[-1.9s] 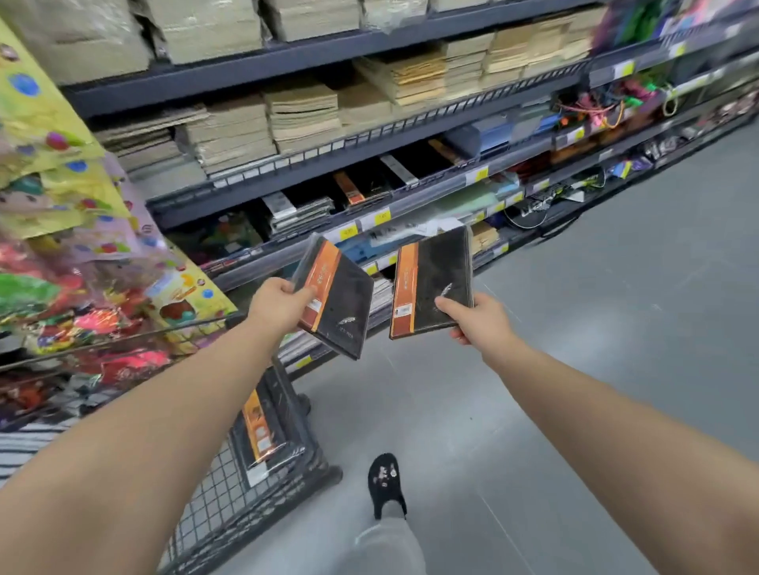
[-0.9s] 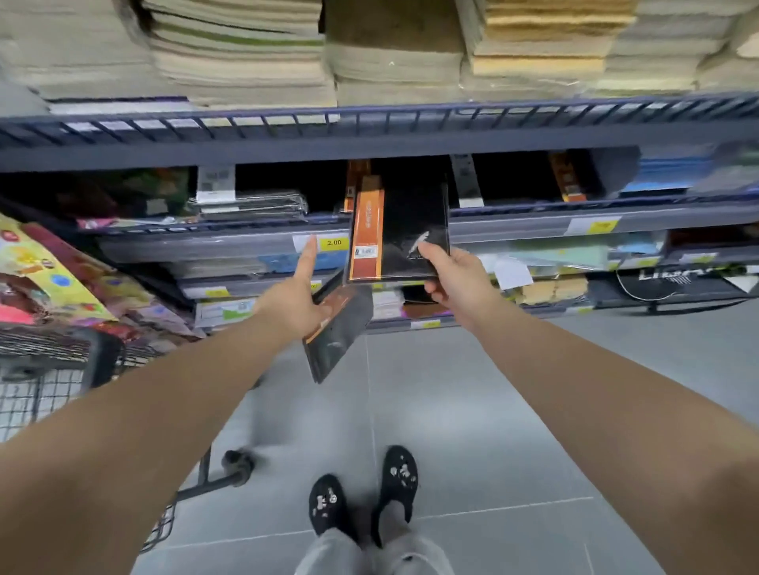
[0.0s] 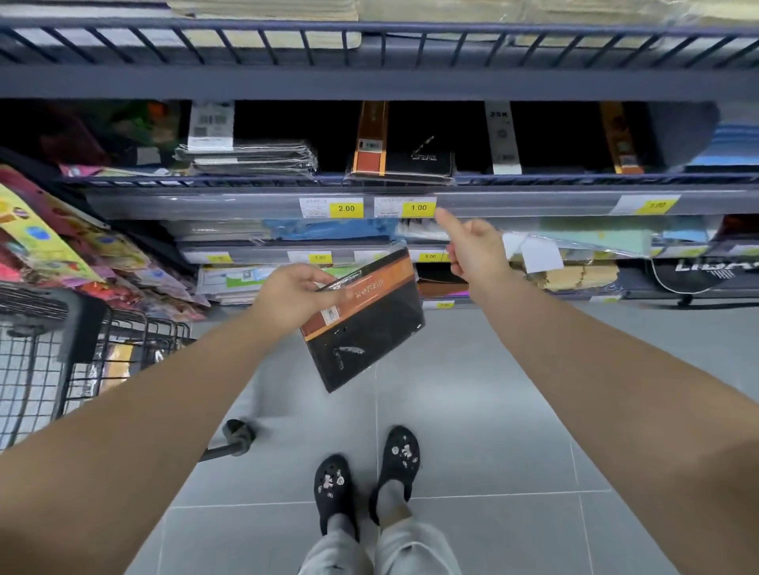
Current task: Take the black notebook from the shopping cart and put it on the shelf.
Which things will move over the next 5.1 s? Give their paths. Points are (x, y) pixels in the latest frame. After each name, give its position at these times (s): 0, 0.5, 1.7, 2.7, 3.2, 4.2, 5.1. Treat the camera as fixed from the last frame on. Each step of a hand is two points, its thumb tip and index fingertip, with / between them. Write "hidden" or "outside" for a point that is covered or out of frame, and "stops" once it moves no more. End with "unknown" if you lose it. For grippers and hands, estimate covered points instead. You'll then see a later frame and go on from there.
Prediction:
black notebook with red-orange band: (363, 318) (402, 237) (426, 139) stops
slim black notebook with orange band: (116, 368) (116, 368) (116, 368) (116, 368) (116, 368) (130, 390) (35, 382)
black notebook with white 25K band: (82, 476) (82, 476) (82, 476) (82, 476) (82, 476) hidden (95, 400)
left hand: (353, 293)/(337, 282) (350, 229)/(345, 245) (326, 258)/(294, 222) outside outside (77, 432)/(68, 416) outside
right hand: (438, 212)/(460, 240) (400, 287)/(404, 295) (394, 212)/(415, 232) outside outside (73, 409)/(100, 409) (80, 436)/(140, 406)

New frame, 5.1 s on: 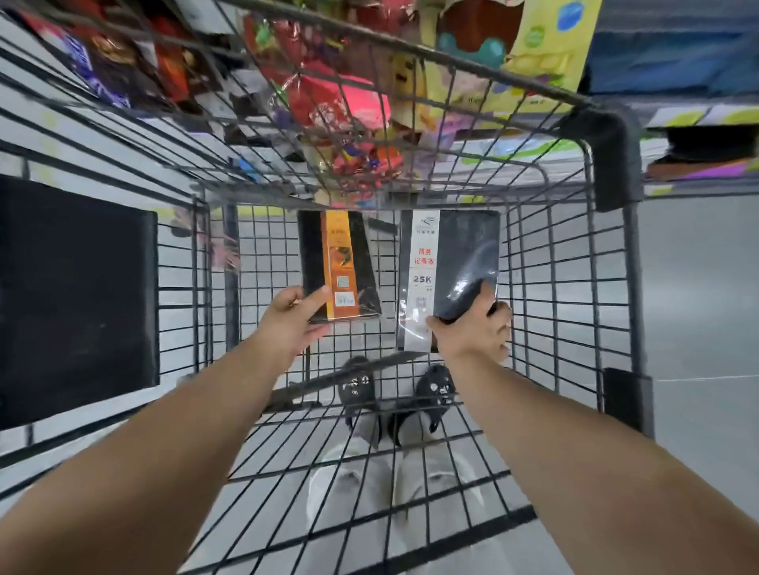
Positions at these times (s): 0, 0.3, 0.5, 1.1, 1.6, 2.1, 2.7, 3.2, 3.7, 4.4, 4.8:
slim black notebook with orange band: (339, 266) (327, 277) (322, 265) (612, 74) outside outside outside outside outside outside outside
black notebook with white 25K band: (449, 279) (439, 283) (432, 287) outside outside outside outside outside outside stops
left hand: (329, 289)/(313, 296) (314, 296)/(294, 306) (309, 290)/(286, 298) (547, 178)/(448, 220) outside outside outside outside outside outside outside
right hand: (426, 318)/(486, 285) (435, 314)/(472, 315) (439, 307)/(456, 294) outside outside outside outside outside outside outside outside

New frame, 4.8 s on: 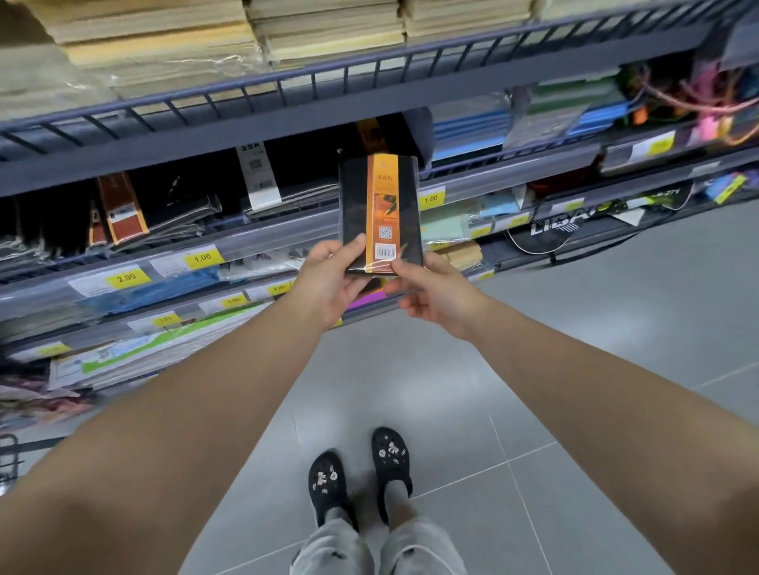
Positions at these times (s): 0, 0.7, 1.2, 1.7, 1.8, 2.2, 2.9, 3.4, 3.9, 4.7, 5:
slim black notebook with orange band: (381, 213) (390, 154) (393, 148) stops
left hand: (365, 238)/(355, 248) (332, 279)/(313, 224) (346, 289)/(321, 232) (245, 344)/(208, 290) (180, 386)/(124, 332) outside outside outside outside outside outside
right hand: (391, 263)/(389, 260) (405, 167)/(404, 177) (406, 158)/(414, 174) (306, 233)/(323, 229) (259, 275)/(275, 256) outside outside outside outside outside outside

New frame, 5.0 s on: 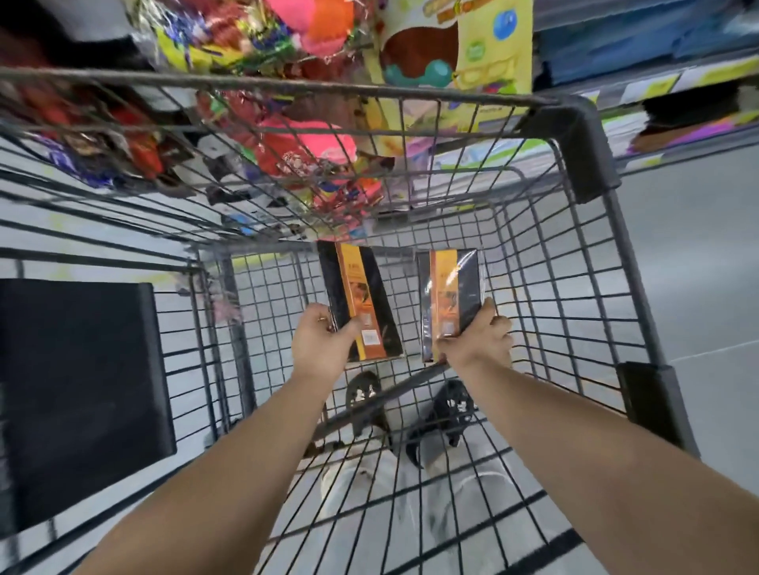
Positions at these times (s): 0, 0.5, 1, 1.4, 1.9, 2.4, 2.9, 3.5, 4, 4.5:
slim black notebook with orange band: (359, 301) (358, 287) (583, 142) outside outside outside outside outside outside outside
slim black notebook with orange band: (451, 301) (436, 350) hidden hidden hidden outside outside outside outside outside
left hand: (365, 314)/(335, 316) (367, 309)/(324, 302) outside/(544, 103) unknown
right hand: (435, 342)/(488, 303) (425, 357)/(444, 353) outside unknown

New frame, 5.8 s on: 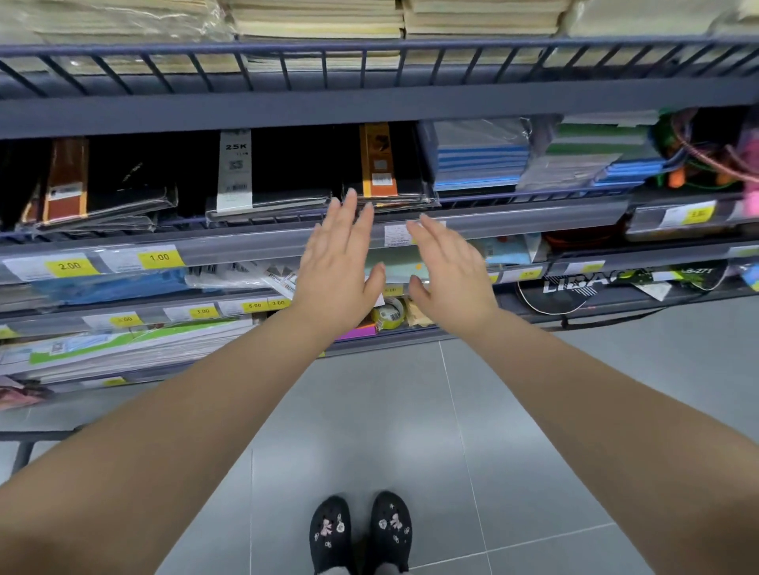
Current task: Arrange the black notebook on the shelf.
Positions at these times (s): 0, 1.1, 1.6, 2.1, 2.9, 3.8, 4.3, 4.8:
left hand: (379, 263)/(366, 205) (385, 232)/(374, 198) (375, 220)/(367, 168) (388, 229)/(369, 167) (263, 248)/(228, 193) (256, 234)/(229, 193) (245, 251)/(215, 205) (90, 262)/(23, 205)
right hand: (413, 281)/(412, 229) (408, 241)/(411, 193) (439, 218)/(439, 175) (429, 219)/(427, 178) (318, 240)/(305, 191) (299, 241)/(315, 191) (294, 241)/(275, 178) (144, 250)/(127, 191)

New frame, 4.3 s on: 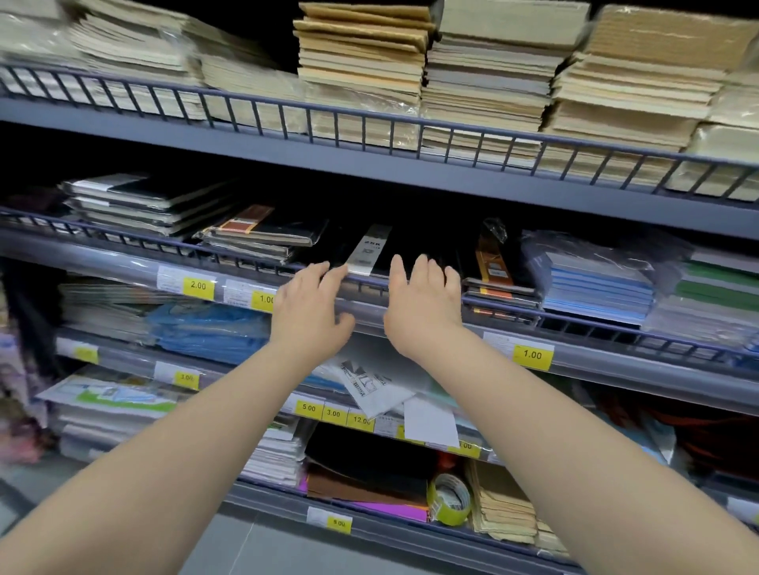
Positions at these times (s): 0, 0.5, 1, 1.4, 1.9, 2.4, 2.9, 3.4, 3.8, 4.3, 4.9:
black notebook with red-orange band: (270, 225) (270, 225) (270, 225) (266, 221) (279, 221) (274, 220) (265, 219) (256, 220) stops
left hand: (344, 309)/(339, 262) (221, 276)/(214, 220) (208, 264)/(205, 211) (217, 258)/(222, 214) (240, 266)/(226, 224) (238, 261)/(220, 224) (232, 257)/(223, 204) (99, 241)/(99, 200) (125, 261)/(116, 221) (78, 216)/(81, 191) (74, 186)/(85, 178)
right hand: (394, 309)/(399, 248) (269, 273)/(287, 226) (249, 275)/(271, 239) (261, 263)/(282, 232) (280, 274)/(307, 259) (283, 270)/(311, 249) (280, 264)/(307, 222) (140, 261)/(156, 221) (128, 272)/(164, 236) (155, 234)/(193, 200) (165, 242)/(199, 208)

